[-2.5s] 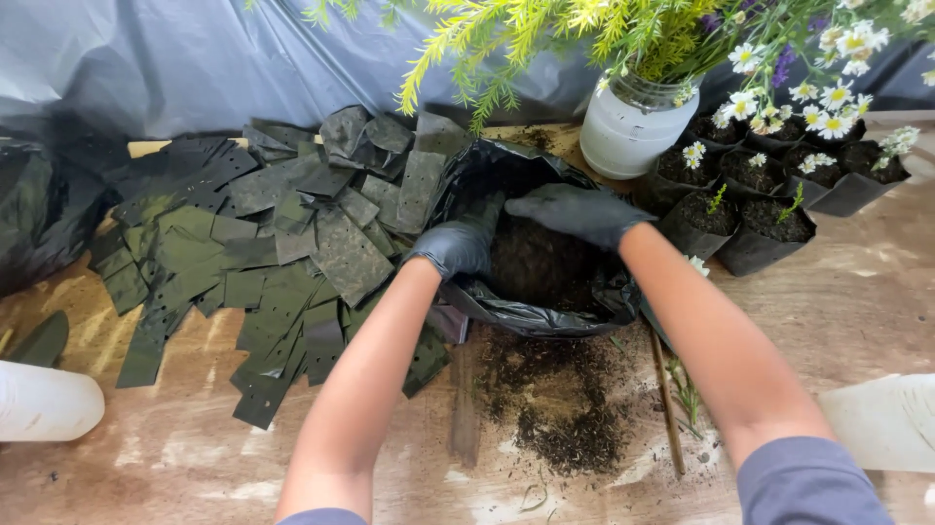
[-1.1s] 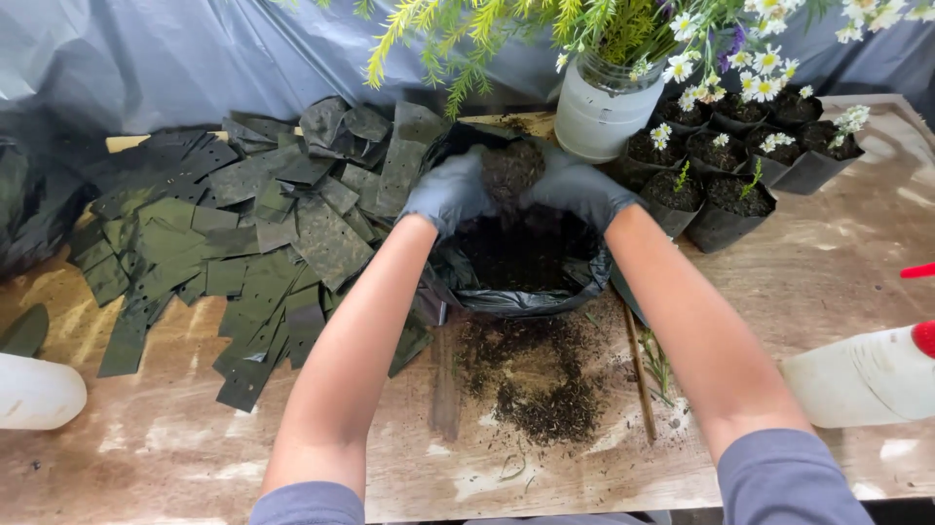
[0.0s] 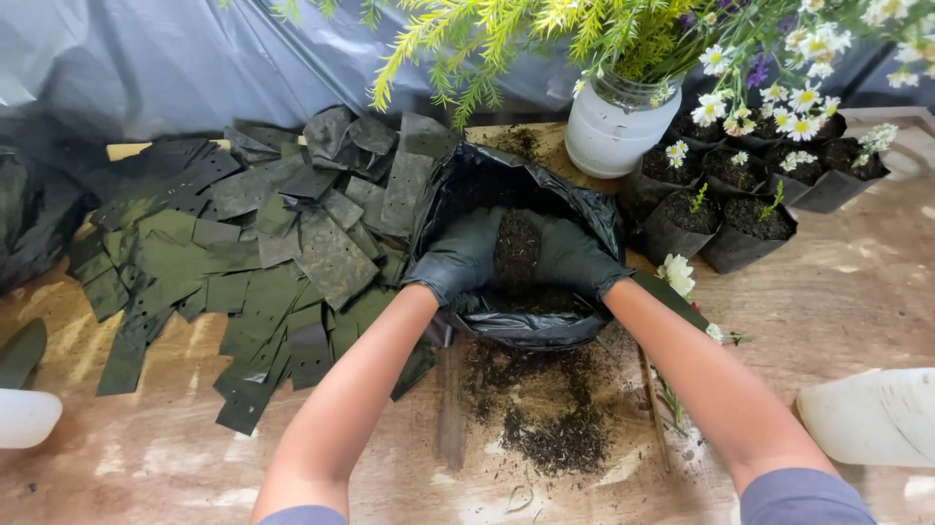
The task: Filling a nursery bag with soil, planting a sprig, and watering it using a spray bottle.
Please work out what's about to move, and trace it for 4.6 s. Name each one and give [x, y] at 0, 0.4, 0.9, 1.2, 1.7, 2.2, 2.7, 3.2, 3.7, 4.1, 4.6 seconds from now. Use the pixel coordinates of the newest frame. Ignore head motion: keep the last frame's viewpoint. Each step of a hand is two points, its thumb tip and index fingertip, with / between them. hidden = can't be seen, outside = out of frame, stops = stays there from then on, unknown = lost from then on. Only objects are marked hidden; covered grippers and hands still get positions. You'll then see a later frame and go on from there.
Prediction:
left hand: [500, 278]/[504, 208] [507, 233]/[500, 201] [527, 218]/[513, 159] [510, 297]/[506, 195] [511, 257]/[504, 203] [522, 232]/[509, 149] [508, 276]/[493, 213] [500, 250]/[491, 213] [511, 296]/[508, 272] [511, 311]/[506, 285] [534, 332]/[523, 304]
right hand: [510, 277]/[517, 209] [522, 189]/[514, 191] [502, 254]/[520, 175] [521, 296]/[509, 191] [520, 276]/[507, 205] [489, 221]/[514, 175] [514, 307]/[529, 250] [514, 292]/[521, 258] [541, 292]/[554, 272] [532, 331]/[540, 300] [503, 232]/[505, 199]

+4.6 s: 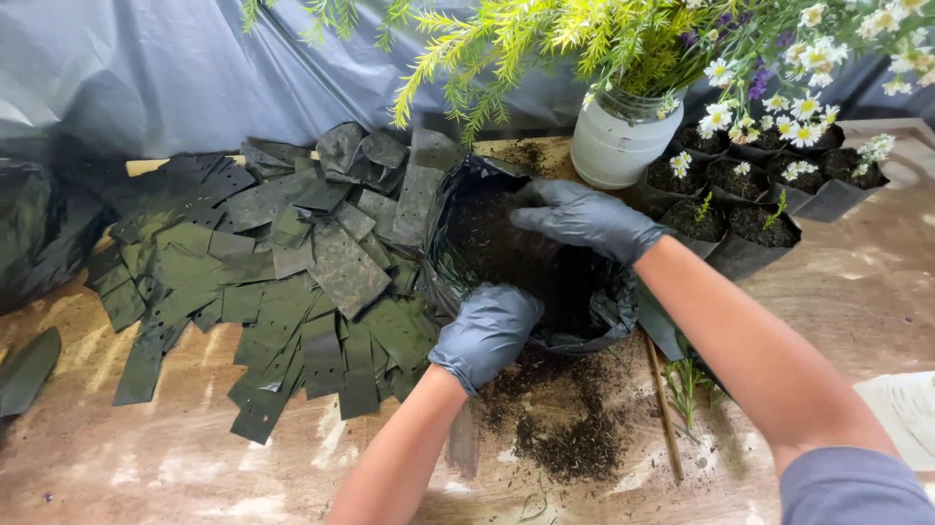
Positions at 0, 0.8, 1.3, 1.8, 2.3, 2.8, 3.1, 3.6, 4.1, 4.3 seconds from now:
left hand: [542, 332]/[532, 305] [546, 291]/[515, 211] [519, 298]/[513, 217] [536, 225]/[509, 180] [527, 275]/[519, 228] [502, 361]/[502, 323] [516, 328]/[511, 317] [509, 368]/[506, 340] [460, 248]/[474, 203] [471, 213]/[480, 182]
right hand: [511, 234]/[512, 204] [547, 306]/[532, 200] [534, 269]/[527, 209] [536, 177]/[508, 179] [567, 262]/[543, 248] [554, 359]/[550, 338] [559, 355]/[568, 333] [561, 376]/[564, 340] [549, 227]/[554, 183] [538, 219]/[535, 176]

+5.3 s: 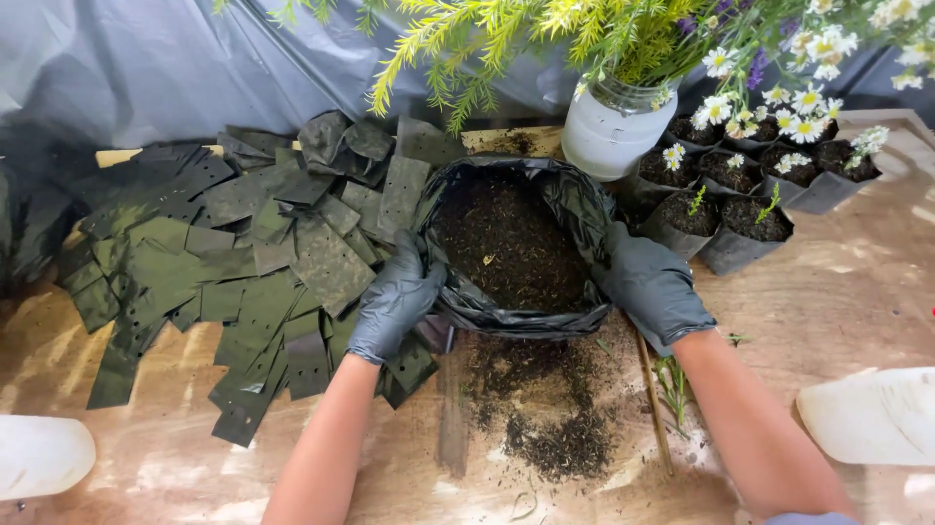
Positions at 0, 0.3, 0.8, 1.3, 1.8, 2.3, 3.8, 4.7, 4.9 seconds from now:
small gray-black nursery bag: [403, 194] [403, 194] [403, 194] [403, 194] [403, 194] [387, 177] [535, 287] [535, 269] [537, 277]
left hand: [444, 262]/[418, 247] [443, 269]/[423, 237] [498, 332]/[504, 308] [496, 308]/[508, 279] [371, 233]/[359, 229] [354, 198]/[354, 193] [480, 226]/[505, 221] [486, 247]/[501, 217] [486, 246]/[504, 216]
right hand: [585, 261]/[613, 240] [612, 254]/[626, 249] [550, 300]/[552, 287] [550, 219]/[537, 197] [578, 234]/[582, 253] [576, 256]/[576, 249] [537, 271]/[519, 254] [541, 298]/[536, 278] [554, 328]/[546, 306]

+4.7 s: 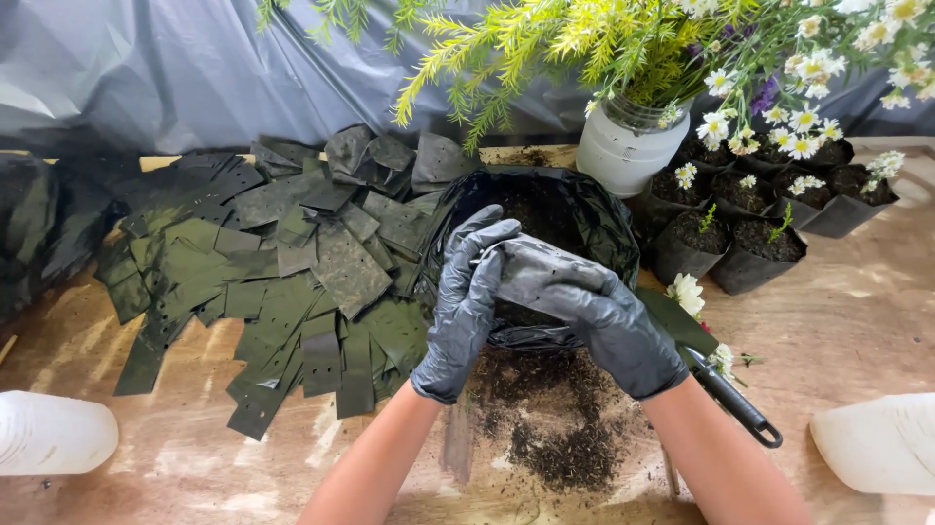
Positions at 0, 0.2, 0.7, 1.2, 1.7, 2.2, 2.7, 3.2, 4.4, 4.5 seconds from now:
small gray-black nursery bag: [544, 277] [545, 285] [536, 285] [550, 299] [556, 296] [559, 318] [536, 303] [491, 276] [461, 265] [461, 264]
green garden trowel with black handle: [692, 356] [692, 356] [692, 356] [692, 356] [692, 356] [692, 356] [692, 356] [691, 358] [596, 280] [591, 285]
left hand: [496, 251]/[512, 224] [495, 250]/[514, 223] [489, 242]/[512, 224] [499, 249]/[521, 229] [493, 265]/[531, 223] [548, 290]/[555, 258] [511, 263]/[523, 251] [455, 238]/[490, 228] [424, 241]/[464, 222] [423, 237]/[465, 220]
right hand: [549, 307]/[545, 288] [561, 337]/[554, 315] [537, 325]/[529, 285] [522, 319]/[507, 286] [517, 306]/[497, 280] [497, 296]/[473, 275] [547, 326]/[524, 309] [700, 388]/[731, 388] [618, 279]/[635, 276] [613, 282]/[628, 280]

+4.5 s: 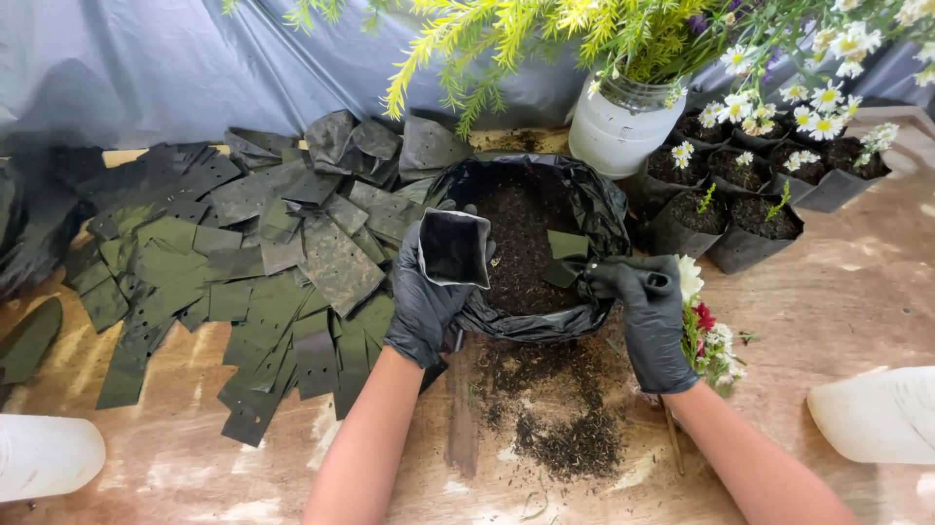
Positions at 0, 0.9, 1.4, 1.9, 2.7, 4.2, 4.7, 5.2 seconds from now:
small gray-black nursery bag: [454, 251] [486, 236] [504, 235] [465, 225] [460, 233] [527, 383] [554, 410] [562, 397]
green garden trowel with black handle: [592, 268] [633, 238] [579, 232] [632, 229] [601, 234] [576, 248] stops
left hand: [414, 224]/[456, 204] [442, 222]/[462, 212] [447, 229]/[476, 220] [420, 224]/[447, 213] [441, 217]/[469, 201] [467, 338]/[517, 336] [509, 364]/[527, 348] [537, 402]/[549, 356]
right hand: [612, 263]/[627, 261] [710, 216]/[725, 221] [597, 236]/[607, 217] [639, 240]/[658, 221] [650, 214]/[669, 222] [592, 366]/[594, 317] [588, 369]/[587, 376] [606, 414]/[580, 382]

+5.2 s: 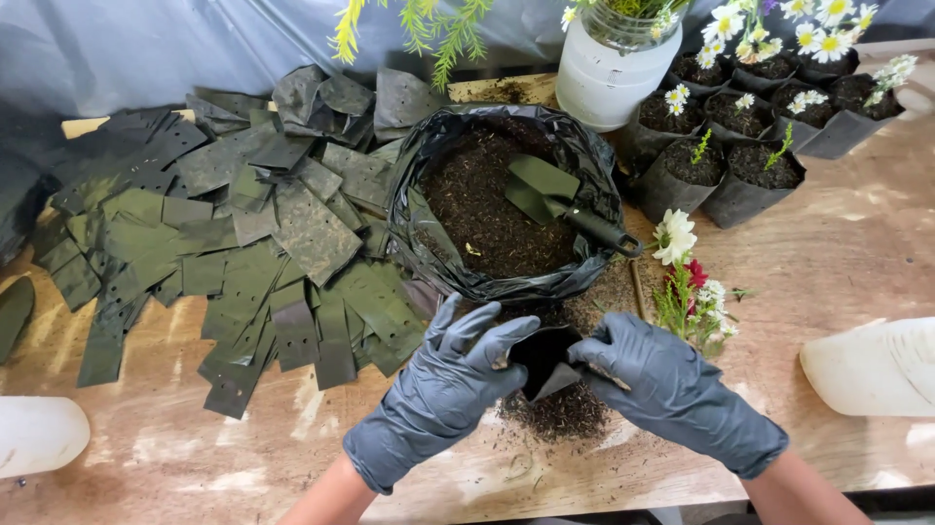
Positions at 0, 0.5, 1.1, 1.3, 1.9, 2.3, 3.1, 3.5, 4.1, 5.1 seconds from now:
small gray-black nursery bag: [545, 363] [539, 348] [533, 351] [530, 350] stops
thin wooden stick: [638, 295] [649, 343] [673, 353] [616, 298] [558, 319] [583, 334] [572, 331] [563, 329] [560, 338] [555, 346]
left hand: [520, 369]/[530, 322] [528, 405]/[518, 366] [495, 351]/[484, 332] [514, 357]/[505, 319] [503, 360]/[503, 295] [497, 353]/[505, 297] [496, 341]/[500, 298] [495, 340]/[498, 295] [495, 343]/[496, 299] [500, 354]/[496, 299]
right hand: [592, 379]/[565, 348] [644, 334]/[663, 351] [671, 359]/[669, 352] [593, 347]/[584, 323] [552, 346]/[541, 325] [563, 350]/[551, 337] [566, 331]/[546, 326] [537, 333]/[524, 333] [553, 361]/[539, 353] [549, 358]/[535, 357]

